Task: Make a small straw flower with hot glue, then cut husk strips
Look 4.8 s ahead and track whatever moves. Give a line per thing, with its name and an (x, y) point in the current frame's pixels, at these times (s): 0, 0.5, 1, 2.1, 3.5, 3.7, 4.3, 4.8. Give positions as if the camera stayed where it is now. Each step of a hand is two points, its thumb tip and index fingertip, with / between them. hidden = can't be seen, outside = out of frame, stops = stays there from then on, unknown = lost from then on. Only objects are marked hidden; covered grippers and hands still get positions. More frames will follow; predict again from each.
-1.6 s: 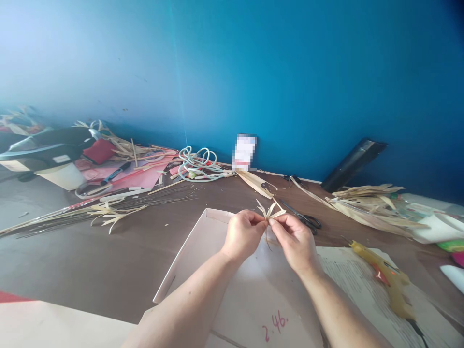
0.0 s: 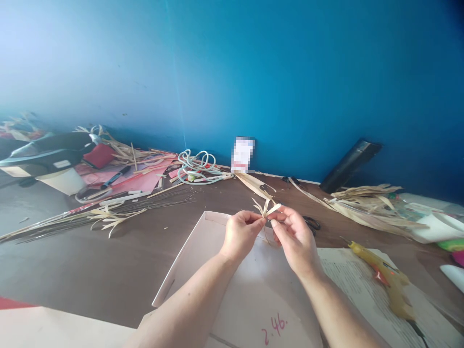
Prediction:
left hand: (267, 218)/(264, 222) (268, 221)/(266, 226) (267, 219)/(264, 224) (265, 216)/(264, 219) (264, 224)/(270, 226) (267, 226)/(273, 225) (269, 224)/(274, 221) (270, 218)/(273, 215)
right hand: (273, 219)/(276, 209) (273, 221)/(272, 209) (282, 216)/(282, 206) (269, 221)/(267, 218) (270, 220)/(271, 222) (273, 219)/(274, 223) (272, 220)/(274, 222) (271, 221)/(270, 221)

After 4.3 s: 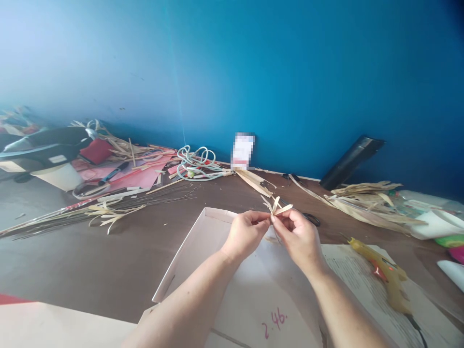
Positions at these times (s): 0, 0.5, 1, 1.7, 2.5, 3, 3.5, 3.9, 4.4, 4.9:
left hand: (270, 221)/(274, 217) (271, 215)/(274, 212) (270, 215)/(272, 209) (265, 210)/(263, 207) (272, 214)/(269, 215) (273, 214)/(268, 216) (271, 213)/(270, 217) (272, 215)/(270, 212) (271, 214)/(268, 215) (269, 212)/(266, 214)
right hand: (273, 216)/(274, 219) (272, 217)/(270, 217) (274, 218)/(271, 213) (261, 227)/(261, 225) (266, 223)/(265, 226) (267, 222)/(264, 224) (269, 222)/(266, 222) (271, 220)/(268, 223) (273, 221)/(268, 221) (295, 212)/(293, 206)

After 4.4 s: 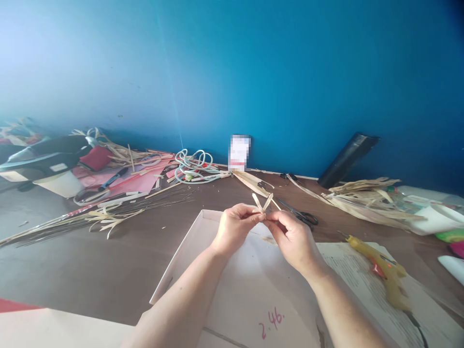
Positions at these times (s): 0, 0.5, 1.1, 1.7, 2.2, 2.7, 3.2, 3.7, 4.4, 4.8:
small straw flower: (262, 208) (261, 207) (254, 203) (256, 204) (257, 206) (258, 207) (266, 215) stops
small straw petal strip: hidden hidden (282, 244) hidden hidden hidden (282, 218) (279, 218) stops
left hand: (265, 214)/(263, 216) (264, 212)/(261, 214) (255, 208)/(254, 210) (256, 210)/(254, 212) (257, 212)/(256, 213) (258, 213)/(256, 215) (270, 220)/(266, 223) stops
right hand: (268, 221)/(264, 221) (290, 211)/(288, 205) (282, 245)/(281, 245) (287, 228)/(293, 239) (287, 223)/(287, 224) (288, 220)/(287, 225) (291, 212)/(289, 216) (288, 212)/(288, 216) (281, 216)/(278, 221) (276, 219)/(277, 225)

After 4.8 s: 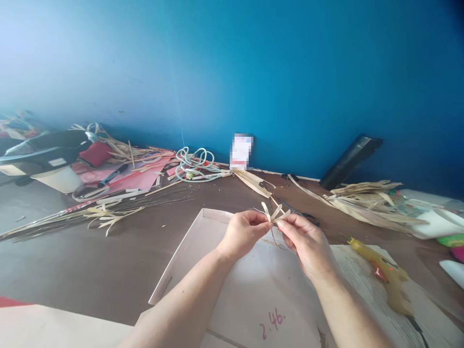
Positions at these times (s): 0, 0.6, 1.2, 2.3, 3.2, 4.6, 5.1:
yellow hot glue gun: (382, 267) (382, 267) (382, 267) (382, 267) (382, 267) (389, 270) (397, 265)
right hand: (279, 220)/(279, 226) (279, 219)/(282, 231) (280, 219)/(283, 229) (279, 219)/(280, 226) (284, 216)/(280, 217) (392, 283)/(401, 298) unknown

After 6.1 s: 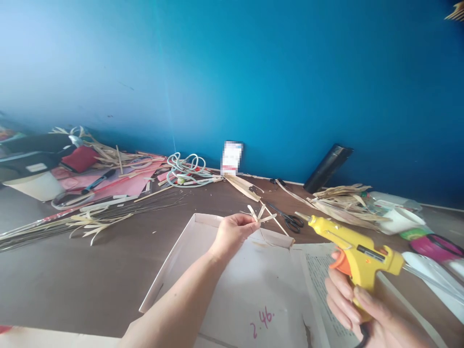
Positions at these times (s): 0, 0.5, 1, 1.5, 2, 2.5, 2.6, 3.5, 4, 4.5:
yellow hot glue gun: (354, 247) (314, 243) (307, 244) (307, 245) (307, 245) (307, 244) (307, 244) (307, 245) (308, 245) (311, 244)
right hand: (354, 278)/(337, 269) (309, 262)/(296, 254) (304, 261)/(292, 254) stops

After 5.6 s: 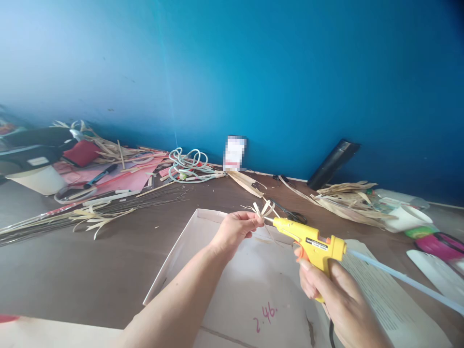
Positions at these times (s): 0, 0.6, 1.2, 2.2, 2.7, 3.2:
yellow hot glue gun: (312, 242) (314, 243) (313, 243) (365, 241) (370, 265) (366, 267)
right hand: (304, 261)/(296, 249) (306, 262)/(297, 252) (306, 261)/(297, 249) (350, 256)/(343, 250) (368, 271)/(364, 262) (387, 271)/(392, 271)

